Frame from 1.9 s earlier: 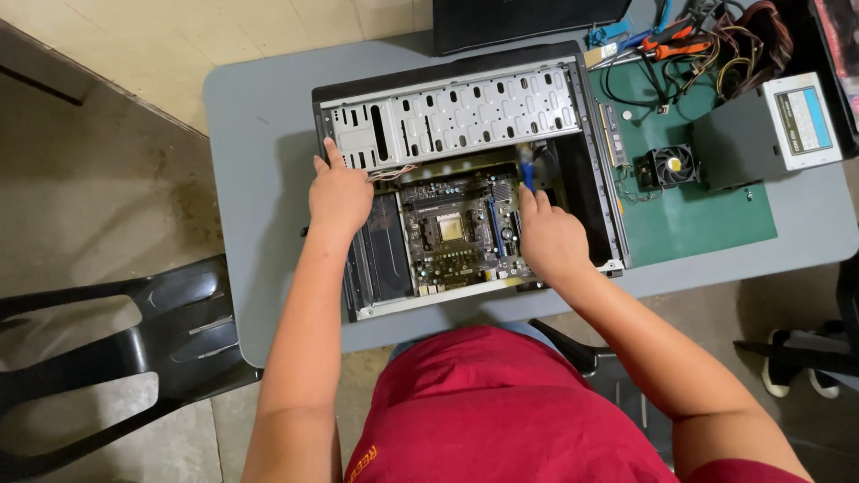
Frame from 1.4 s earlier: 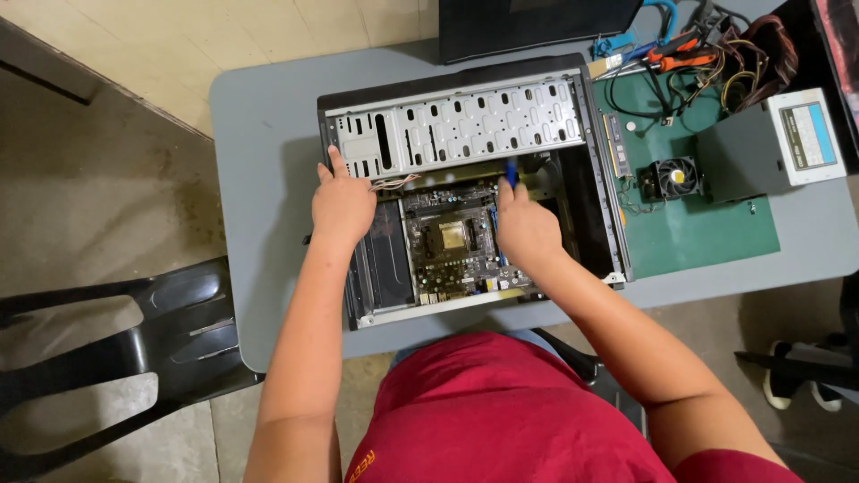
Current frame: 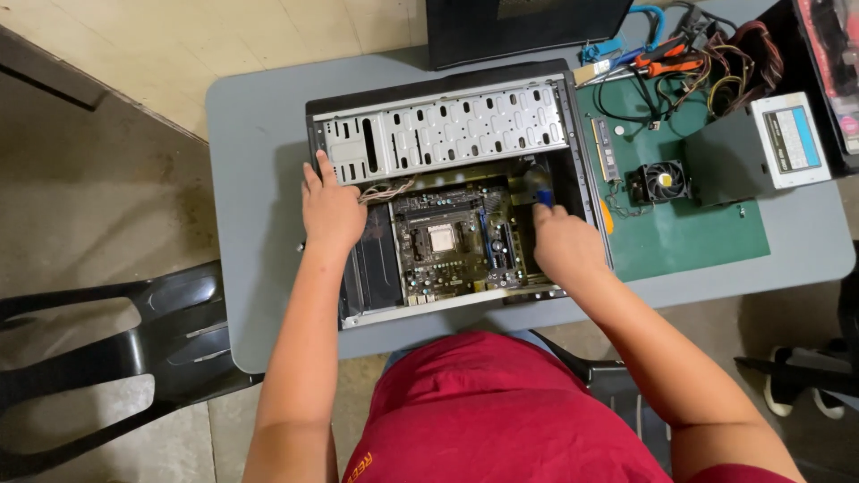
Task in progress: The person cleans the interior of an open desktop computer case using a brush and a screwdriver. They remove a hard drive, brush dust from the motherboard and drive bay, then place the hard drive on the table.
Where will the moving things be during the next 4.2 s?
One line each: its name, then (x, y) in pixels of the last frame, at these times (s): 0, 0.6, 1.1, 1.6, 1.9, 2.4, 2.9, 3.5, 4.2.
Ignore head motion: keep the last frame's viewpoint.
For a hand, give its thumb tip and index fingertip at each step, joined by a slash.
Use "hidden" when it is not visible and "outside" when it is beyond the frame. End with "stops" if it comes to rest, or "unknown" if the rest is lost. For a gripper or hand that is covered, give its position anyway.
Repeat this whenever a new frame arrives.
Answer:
paintbrush with blue and yellow handle: (544, 197) (536, 195) (545, 220) (553, 245) (558, 259) (622, 209) (703, 146) (608, 182) (600, 178)
bundle of thin front-panel wires: (381, 193) (411, 208) (407, 211) (407, 211) (412, 215) (416, 220) (418, 224) stops
left hand: (360, 205)/(354, 202) (380, 222)/(380, 228) (376, 232)/(377, 230) (381, 237)/(375, 232) (382, 246)/(383, 244) (404, 253)/(393, 243) (406, 254)/(392, 236) (412, 254)/(399, 244) (502, 212)/(489, 192)
right hand: (551, 234)/(544, 213) (544, 228)/(535, 207) (543, 218)/(541, 221) (554, 221)/(561, 228) (557, 245)/(557, 249) (567, 234)/(564, 233) (746, 195)/(738, 160) (613, 223)/(604, 200) (588, 206)/(594, 191)

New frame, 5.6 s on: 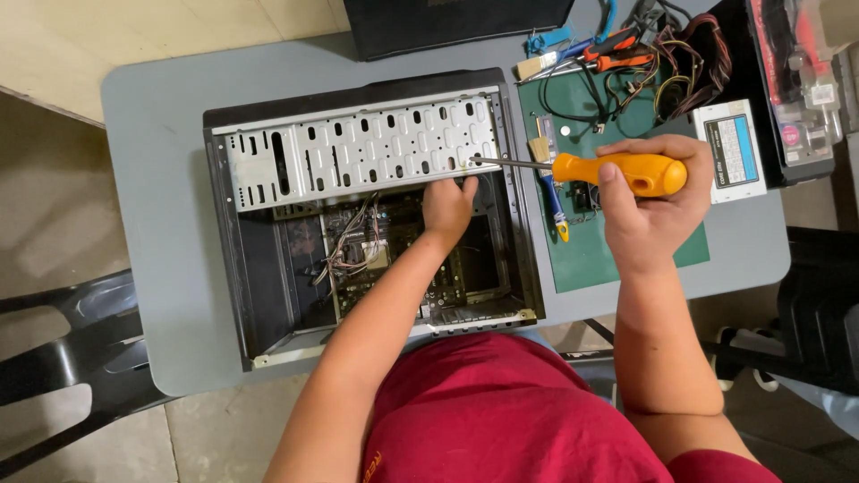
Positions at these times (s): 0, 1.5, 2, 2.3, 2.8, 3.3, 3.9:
orange-handled screwdriver: (584, 169) (535, 131) (536, 117) stops
left hand: (474, 179)/(457, 167) (473, 180)/(460, 180) (472, 179)/(459, 180) (472, 179)/(459, 180) (476, 186)/(420, 178) (460, 169)/(480, 169) (459, 169)/(472, 168)
right hand: (605, 160)/(643, 148) (542, 141)/(568, 77) (523, 121)/(599, 82) (591, 137)/(561, 95) (544, 125)/(569, 71) (550, 124)/(586, 60) (541, 129)/(574, 72)

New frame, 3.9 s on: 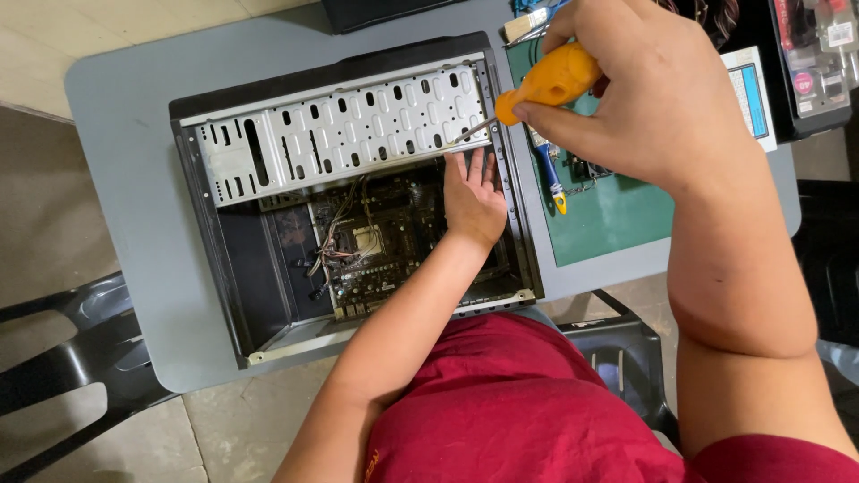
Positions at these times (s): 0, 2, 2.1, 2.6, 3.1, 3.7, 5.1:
orange-handled screwdriver: (525, 98) (641, 107) (605, 136) (562, 155) (562, 175) (667, 122) (536, 169)
left hand: (445, 153)/(461, 149) (457, 142)/(462, 154) (458, 142)/(463, 154) (462, 138)/(462, 149) (455, 138)/(462, 151) (461, 171)/(413, 164) (465, 200)/(432, 170)
right hand: (526, 109)/(560, 42) (604, 53)/(602, 29) (535, 86)/(524, 83) (469, 146)/(463, 139) (463, 142)/(463, 140) (612, 36)/(615, 46) (493, 147)/(498, 143)

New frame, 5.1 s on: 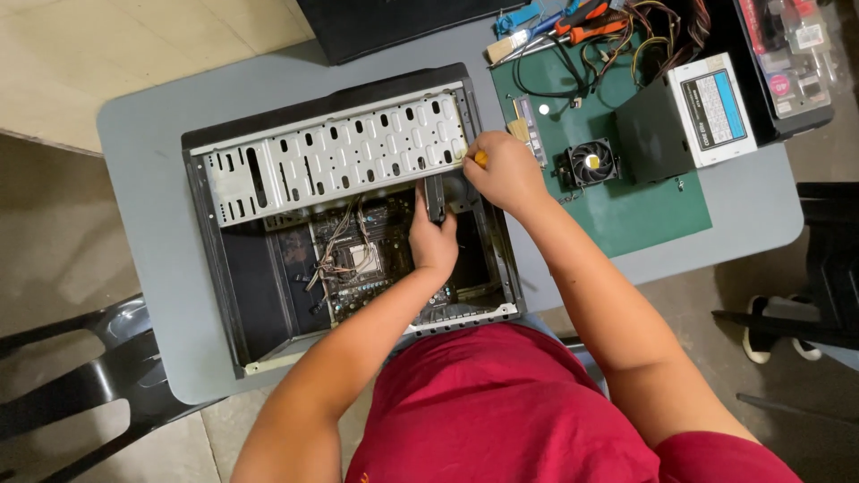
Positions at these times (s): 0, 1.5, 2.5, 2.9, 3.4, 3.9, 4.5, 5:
orange-handled screwdriver: (510, 177) (506, 172) (581, 290) (710, 324) (774, 300) (768, 288) (749, 285) (740, 270)
hard drive: (435, 197) (423, 250) (460, 332) (675, 276) (681, 232) (710, 214) (679, 227) (663, 228)
left hand: (447, 210)/(416, 184) (397, 300)/(413, 253) (423, 364)/(434, 315) (607, 300)/(623, 256) (651, 237)/(629, 232) (664, 236)/(664, 208) (632, 233)/(663, 226) (626, 236)/(647, 234)
right hand: (467, 159)/(473, 156) (469, 158)/(472, 154) (562, 214)/(563, 229) (721, 254)/(719, 263) (780, 236)/(775, 235) (769, 227)/(763, 229) (744, 230)/(738, 230) (723, 217)/(719, 221)

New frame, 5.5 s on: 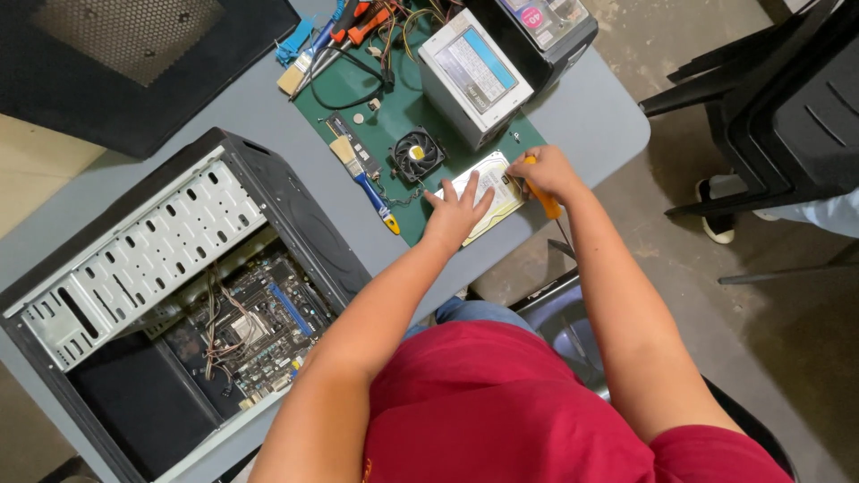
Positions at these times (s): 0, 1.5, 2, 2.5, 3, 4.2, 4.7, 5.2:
paintbrush with blue and yellow handle: (366, 186) (366, 186) (366, 186) (364, 186) (363, 184) (259, 195) (220, 264) (200, 270)
orange-handled screwdriver: (550, 208) (523, 188) (514, 219) (524, 226) (523, 230) (353, 241) (338, 220) (341, 231)
left hand: (464, 205)/(491, 188) (441, 219)/(469, 188) (461, 186)/(459, 182) (413, 217)/(406, 216) (416, 214)/(412, 222) (274, 226)/(291, 240) (230, 296)/(250, 300) (210, 302)/(233, 309)
right hand: (510, 169)/(512, 171) (496, 171)/(502, 172) (464, 178)/(468, 179) (468, 188)/(466, 187) (473, 194)/(471, 186) (373, 264)/(361, 256) (361, 243)/(344, 233) (375, 188)/(373, 178)

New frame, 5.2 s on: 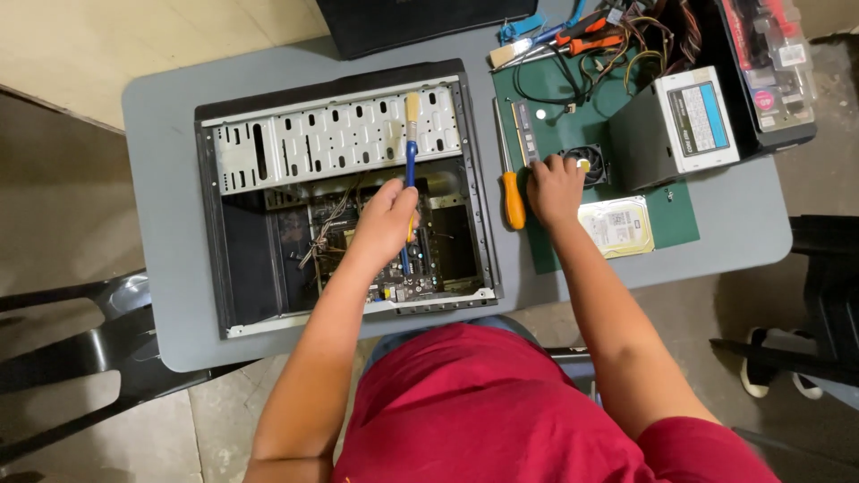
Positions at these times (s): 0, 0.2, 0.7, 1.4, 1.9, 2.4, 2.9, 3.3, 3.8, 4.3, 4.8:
paintbrush with blue and yellow handle: (411, 164) (401, 167) (432, 200) (375, 198) (386, 194) (380, 191) (375, 187) (371, 185) (335, 215) (296, 248) (253, 284)
bundle of thin front-panel wires: (326, 235) (326, 235) (326, 235) (326, 235) (353, 188) (326, 209) (262, 182) (258, 189) (258, 193) stops
left hand: (411, 193)/(417, 210) (403, 193)/(410, 212) (465, 256)/(446, 249) (350, 232)/(334, 223) (355, 200)/(352, 205) (312, 235)/(304, 212) (263, 189)/(256, 184) stops
right hand: (532, 177)/(534, 169) (535, 185)/(540, 183) (437, 222)/(452, 236) (400, 217)/(406, 205) (401, 213)/(402, 202) (416, 187)/(424, 182) (409, 188)/(418, 186) (385, 187)/(389, 177) (429, 217)/(436, 211) (436, 247)/(444, 245) (282, 275)/(285, 276)

